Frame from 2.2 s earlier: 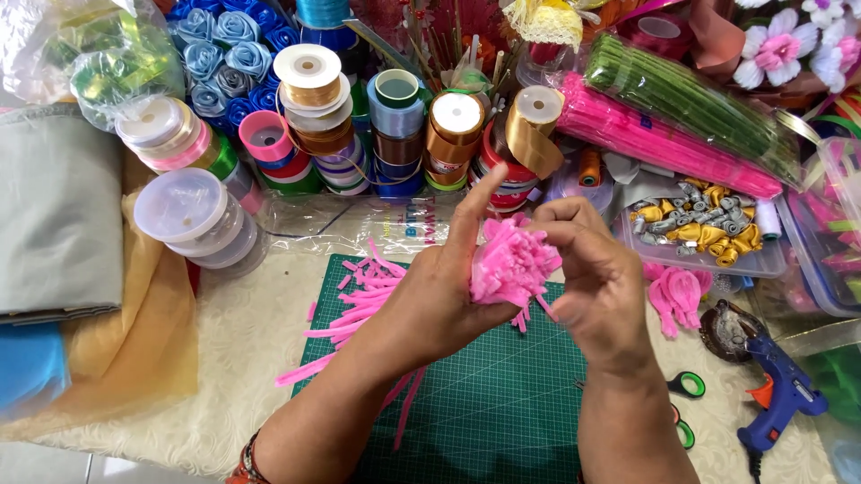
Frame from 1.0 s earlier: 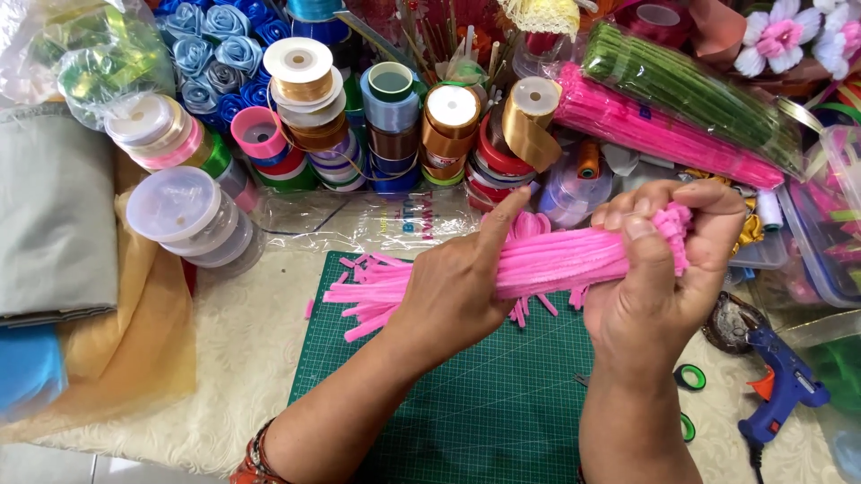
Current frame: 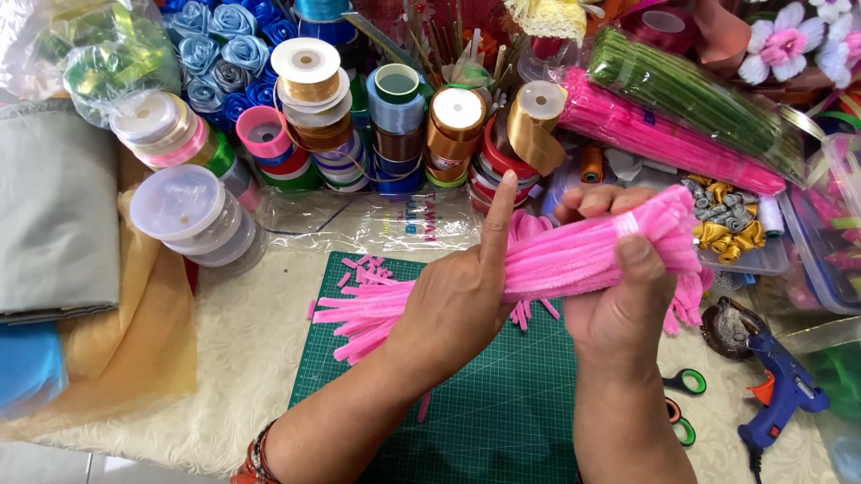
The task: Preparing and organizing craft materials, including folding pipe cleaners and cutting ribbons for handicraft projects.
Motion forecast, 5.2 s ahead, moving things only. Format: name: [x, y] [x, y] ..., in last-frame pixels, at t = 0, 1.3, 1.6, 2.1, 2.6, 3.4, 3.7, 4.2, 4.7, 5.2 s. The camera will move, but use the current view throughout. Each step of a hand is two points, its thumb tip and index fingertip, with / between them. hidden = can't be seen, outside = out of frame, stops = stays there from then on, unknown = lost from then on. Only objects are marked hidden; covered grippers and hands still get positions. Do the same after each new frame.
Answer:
light pink pipe cleaner bundle: [525, 266] [571, 237] [577, 236] [568, 225] [563, 226] [527, 217] [487, 35] [442, 45] stops
packet of hot pink pipe cleaners: [669, 137] [669, 137] [669, 137] [669, 137] [669, 137] [669, 137] [669, 137] [702, 136] [701, 139] [743, 92]
left hand: [502, 292]/[503, 183] [486, 263]/[495, 168] [488, 272]/[500, 170] [490, 270]/[482, 163] [483, 266]/[480, 156] [467, 267]/[475, 205] [443, 47]/[449, 23] [439, 57]/[448, 18] [566, 147]/[603, 91] [565, 134]/[637, 26]
right hand: [622, 240]/[619, 215] [591, 218]/[637, 178] [630, 217]/[649, 170] [561, 234]/[568, 176] [512, 237]/[510, 203] [667, 180]/[682, 140] [612, 63]/[635, 37] [615, 148]/[618, 110] [609, 123]/[622, 105] [695, 111]/[725, 86]

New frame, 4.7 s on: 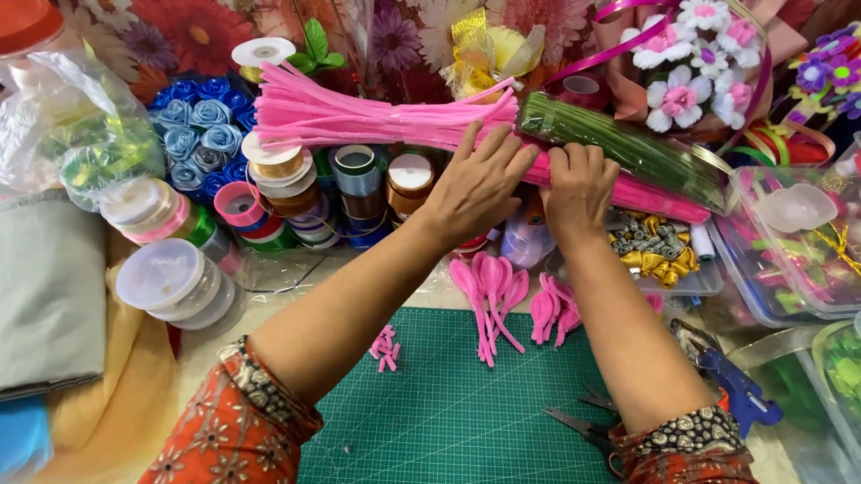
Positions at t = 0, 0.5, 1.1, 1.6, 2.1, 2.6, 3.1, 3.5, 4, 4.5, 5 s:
light pink pipe cleaner bundle: [390, 121] [390, 121] [390, 121] [390, 121] [390, 121] [390, 121] [390, 121] [390, 121] [391, 123] [391, 121] [399, 140]
packet of hot pink pipe cleaners: [612, 188] [621, 158] [759, 182] [685, 252] [332, 347] [242, 404] [380, 440] [405, 424] [398, 417] stops
small gray folded ribbon piece: hidden hidden [597, 351] [597, 351] [597, 351] [587, 347] [638, 285] hidden hidden hidden hidden
left hand: [510, 198]/[530, 152] [508, 186]/[545, 103] [512, 195]/[541, 170] [487, 383]/[463, 265] [315, 423]/[328, 363] outside/[243, 420] outside/[378, 406] [399, 465]/[417, 377] [383, 143]/[382, 86] [390, 138]/[410, 91] unknown
right hand: [549, 173]/[554, 158] [604, 165]/[625, 145] [803, 145]/[800, 121] [788, 209]/[765, 174] [615, 339]/[615, 321] [587, 345]/[598, 329] [659, 265]/[653, 259] [673, 250]/[663, 238] [690, 274]/[669, 262] [640, 287]/[628, 274] [622, 296]/[609, 286]

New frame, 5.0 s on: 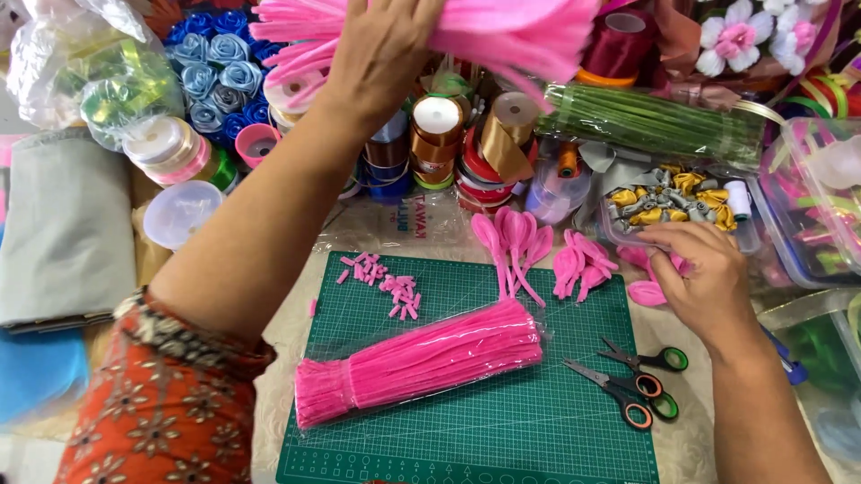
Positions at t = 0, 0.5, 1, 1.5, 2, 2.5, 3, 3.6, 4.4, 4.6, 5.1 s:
light pink pipe cleaner bundle: [425, 78] [446, 110] [513, 156] [693, 223] [710, 280] [708, 257] [489, 79] [496, 66] stops
small gold ribbon spool: [291, 91] [291, 91] [291, 91] [291, 91] [291, 91] [291, 91] [394, 310] [398, 312] [360, 216] [373, 199] [404, 237]
ribbon spool with blue-printed white label: [291, 120] [291, 120] [291, 120] [376, 240] [369, 226] [303, 95] [292, 100] stops
right hand: [654, 249]/[640, 238] [583, 213]/[624, 115] [455, 252]/[472, 170] [675, 211]/[682, 181] [750, 255]/[721, 292] [731, 233]/[738, 208] [529, 170]/[544, 138] [524, 103]/[543, 42] [423, 236]/[416, 254] [417, 265]/[406, 285] [427, 260]/[430, 280]

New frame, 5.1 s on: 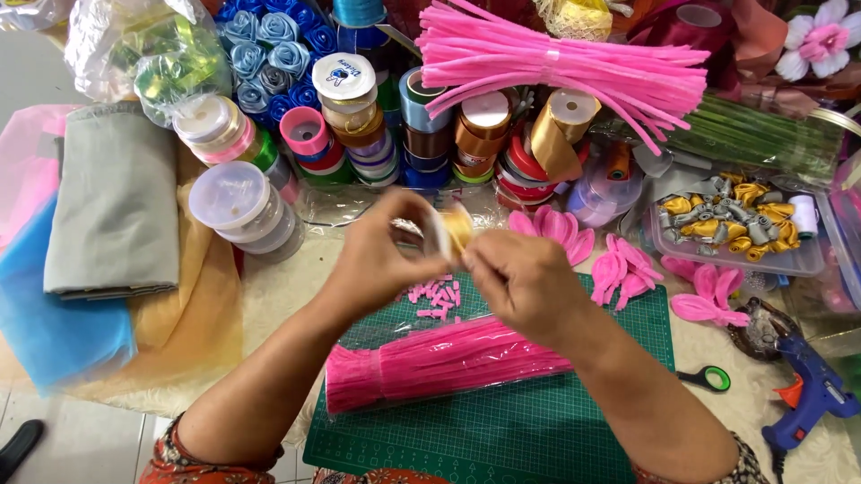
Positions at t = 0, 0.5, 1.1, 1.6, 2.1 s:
packet of hot pink pipe cleaners: [451, 360] [451, 360] [453, 358] [493, 240] [493, 241]
small gold ribbon spool: [448, 234] [451, 284] [332, 63] [357, 47] [349, 54]
left hand: [453, 263]/[435, 213] [454, 307]/[458, 239] [350, 77]/[330, 45] [383, 50]/[346, 30] outside/[90, 34]
right hand: [468, 258]/[469, 279] [469, 232]/[475, 249] [478, 392]/[441, 327] [487, 277]/[483, 215] [563, 233]/[566, 214]

